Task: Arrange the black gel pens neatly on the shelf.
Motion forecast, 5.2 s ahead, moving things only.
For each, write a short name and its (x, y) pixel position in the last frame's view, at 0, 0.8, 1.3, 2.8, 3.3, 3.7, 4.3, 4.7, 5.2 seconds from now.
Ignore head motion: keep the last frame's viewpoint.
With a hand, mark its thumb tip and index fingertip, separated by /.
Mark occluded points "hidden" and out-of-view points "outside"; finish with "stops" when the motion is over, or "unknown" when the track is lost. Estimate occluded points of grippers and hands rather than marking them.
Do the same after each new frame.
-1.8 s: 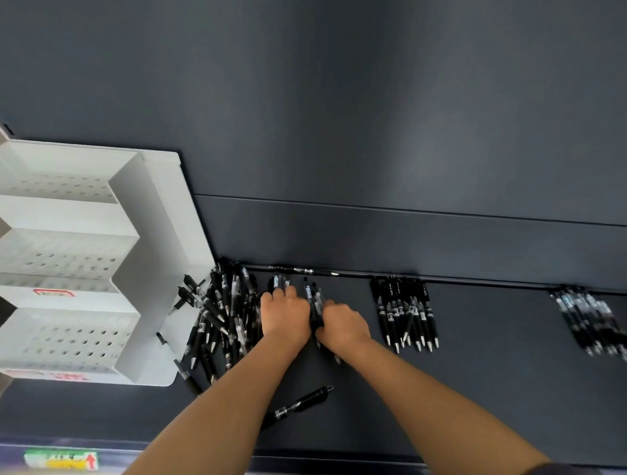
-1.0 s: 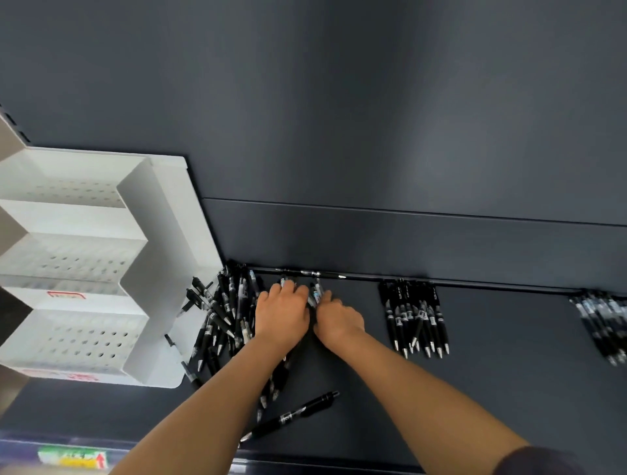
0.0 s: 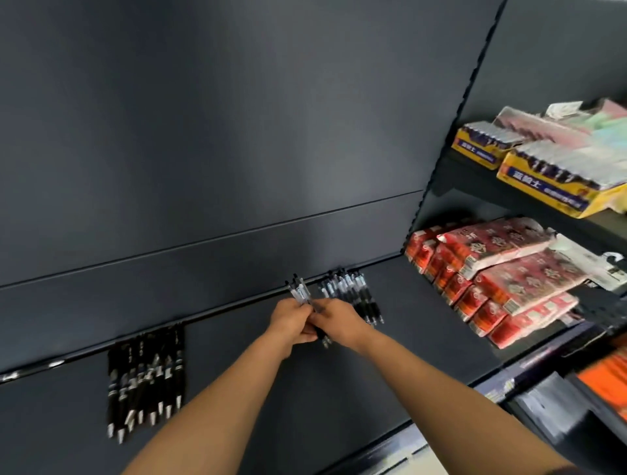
bunch of clear-barrel gel pens: (310, 310) (335, 308) hidden hidden hidden hidden hidden hidden hidden
bunch of clear-barrel gel pens: hidden hidden hidden hidden outside outside outside (35, 421) (122, 378)
clear-barrel gel pen with black grip: hidden hidden hidden hidden hidden outside outside outside (83, 388)
left hand: (309, 308)/(313, 310) (328, 310)/(321, 303) (299, 313)/(297, 314) outside outside outside outside outside (83, 394)/(76, 393)
right hand: (308, 316)/(308, 319) (355, 299)/(350, 292) (317, 300)/(319, 292) outside outside outside outside (25, 410)/(33, 400) (113, 365)/(124, 359)

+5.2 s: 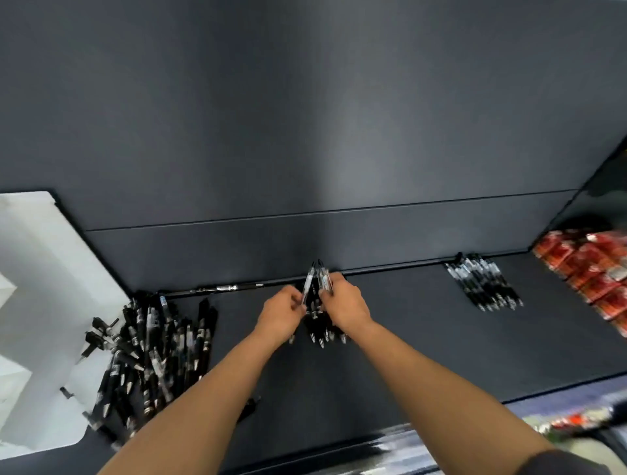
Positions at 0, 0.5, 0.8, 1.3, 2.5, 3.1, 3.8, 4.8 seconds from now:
bunch of clear-barrel gel pens: (327, 300) (456, 285) (481, 281) hidden hidden hidden hidden hidden
clear-barrel gel pen with black grip: (304, 301) (426, 296) (454, 295) (461, 291) hidden hidden hidden hidden
black gel pen with silver tip: hidden hidden hidden hidden hidden (208, 341) (208, 341) (230, 325)
black gel pen with silver tip: hidden hidden hidden hidden hidden (213, 343) (213, 343) (250, 326)
left hand: (302, 305)/(301, 302) (428, 297)/(425, 296) (454, 295)/(453, 293) (464, 292)/(451, 278) (308, 296)/(306, 293) (183, 325)/(189, 317) (210, 327)/(197, 322) (226, 324)/(216, 320)
right hand: (324, 289)/(326, 287) (458, 288)/(452, 279) (486, 278)/(476, 270) (491, 280)/(477, 272) (328, 285)/(328, 281) (218, 336)/(211, 334) (222, 338)/(226, 337) (244, 328)/(253, 328)

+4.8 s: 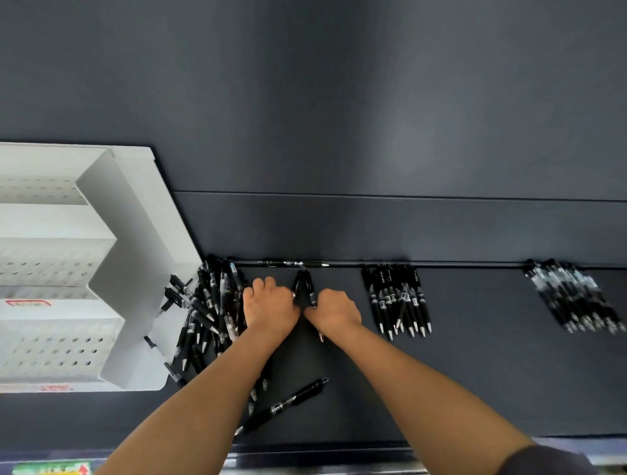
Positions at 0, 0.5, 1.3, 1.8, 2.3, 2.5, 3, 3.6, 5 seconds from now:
black gel pen with silver tip: (293, 302) (360, 303) (374, 301) (368, 301) hidden hidden hidden hidden hidden
black gel pen with silver tip: (313, 306) (398, 299) (415, 295) (424, 296) (432, 298) stops
clear-barrel gel pen with black grip: hidden hidden hidden hidden hidden hidden (272, 337) (299, 311) (406, 287)
black gel pen with silver tip: (281, 406) (281, 406) (281, 406) (281, 406) (281, 406) (281, 406) (281, 406) (281, 406) (369, 316)
left hand: (292, 300)/(280, 294) (364, 299)/(356, 301) (382, 313)/(369, 287) (371, 314)/(366, 296) (321, 310)/(322, 298) (276, 305)/(280, 298) (238, 315)/(242, 307) (242, 322)/(242, 307) (368, 296)/(359, 284)
right hand: (309, 307)/(317, 309) (395, 297)/(400, 294) (404, 293)/(410, 294) (394, 284)/(391, 276) (341, 291)/(339, 280) (304, 304)/(300, 297) (262, 333)/(275, 331) (296, 310)/(301, 304) (412, 293)/(404, 284)

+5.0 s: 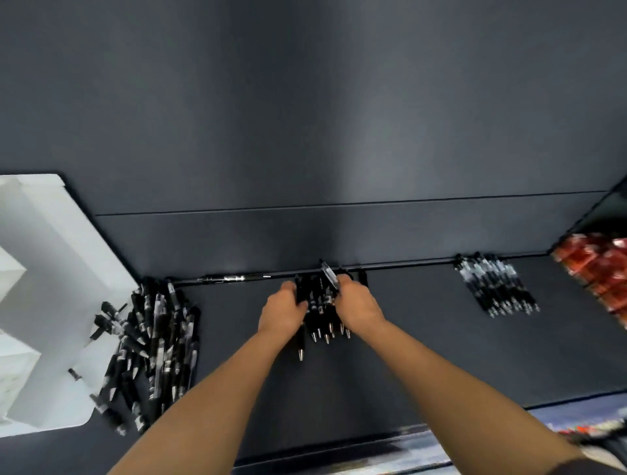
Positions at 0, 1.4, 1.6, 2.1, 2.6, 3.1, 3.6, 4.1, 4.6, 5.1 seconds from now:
clear-barrel gel pen with black grip: (340, 289) (497, 285) hidden hidden hidden hidden hidden hidden hidden hidden
bunch of clear-barrel gel pens: hidden hidden hidden hidden hidden hidden (224, 362) (211, 349) (251, 346) (301, 310)
black gel pen with silver tip: hidden hidden hidden hidden hidden hidden hidden (178, 366) (212, 342) (267, 306)
left hand: (304, 301)/(296, 290) (442, 290)/(443, 290) (442, 290)/(442, 290) (396, 278)/(394, 277) (261, 299)/(263, 299) (154, 339)/(163, 330) (192, 348)/(184, 329) (190, 342)/(184, 332) (212, 335)/(205, 331) (270, 307)/(263, 310)
right hand: (344, 294)/(339, 286) (502, 286)/(493, 265) (502, 287)/(491, 270) (436, 265)/(431, 256) (295, 293)/(294, 285) (198, 347)/(197, 354) (218, 346)/(216, 336) (202, 348)/(215, 315) (244, 333)/(248, 320) (292, 299)/(299, 294)

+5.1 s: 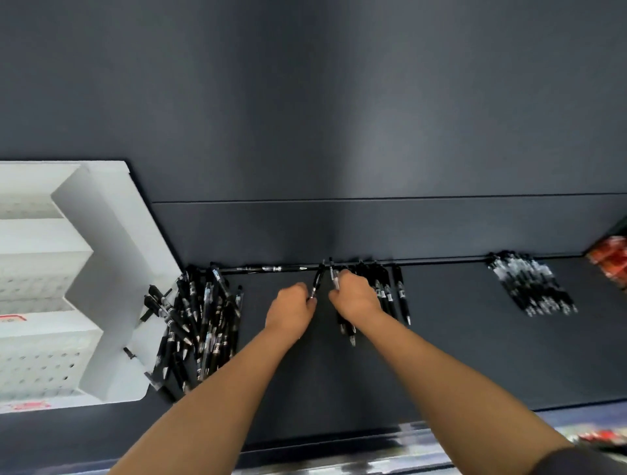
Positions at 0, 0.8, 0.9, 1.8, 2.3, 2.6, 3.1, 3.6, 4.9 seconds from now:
bunch of clear-barrel gel pens: (342, 302) (415, 292) (431, 291) (550, 282) hidden hidden hidden hidden hidden
black gel pen with silver tip: (310, 297) (369, 297) hidden hidden hidden hidden hidden hidden hidden
clear-barrel gel pen with black grip: hidden hidden hidden (516, 288) (516, 288) (486, 298) (513, 291) hidden hidden
left hand: (313, 297)/(305, 301) (381, 280)/(377, 277) (399, 278)/(396, 275) (477, 276)/(471, 274) (473, 288)/(469, 283) (467, 293)/(462, 287) (462, 296)/(458, 292) (409, 284)/(406, 279) (206, 307)/(209, 307)
right hand: (334, 290)/(339, 286) (410, 281)/(411, 279) (426, 280)/(425, 276) (553, 272)/(542, 270) (527, 266)/(524, 261) (484, 295)/(482, 289) (512, 284)/(509, 278) (455, 266)/(455, 258) (229, 291)/(228, 272)

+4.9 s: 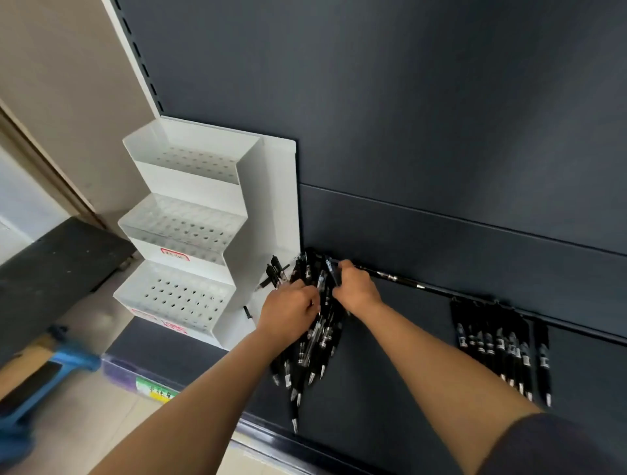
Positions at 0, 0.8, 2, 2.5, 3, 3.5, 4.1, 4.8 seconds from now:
bunch of clear-barrel gel pens: (337, 286) (351, 314) (535, 354) (585, 371) outside outside outside hidden
black gel pen with silver tip: hidden (313, 318) (470, 342) (497, 352) hidden hidden hidden hidden
left hand: (317, 299)/(317, 299) (330, 288)/(318, 294) (479, 332)/(480, 325) (514, 343)/(507, 324) (621, 359)/(615, 351) outside outside (613, 372)/(603, 365)
right hand: (337, 287)/(339, 268) (348, 312)/(358, 306) (520, 346)/(535, 357) (575, 361)/(587, 370) outside outside outside outside

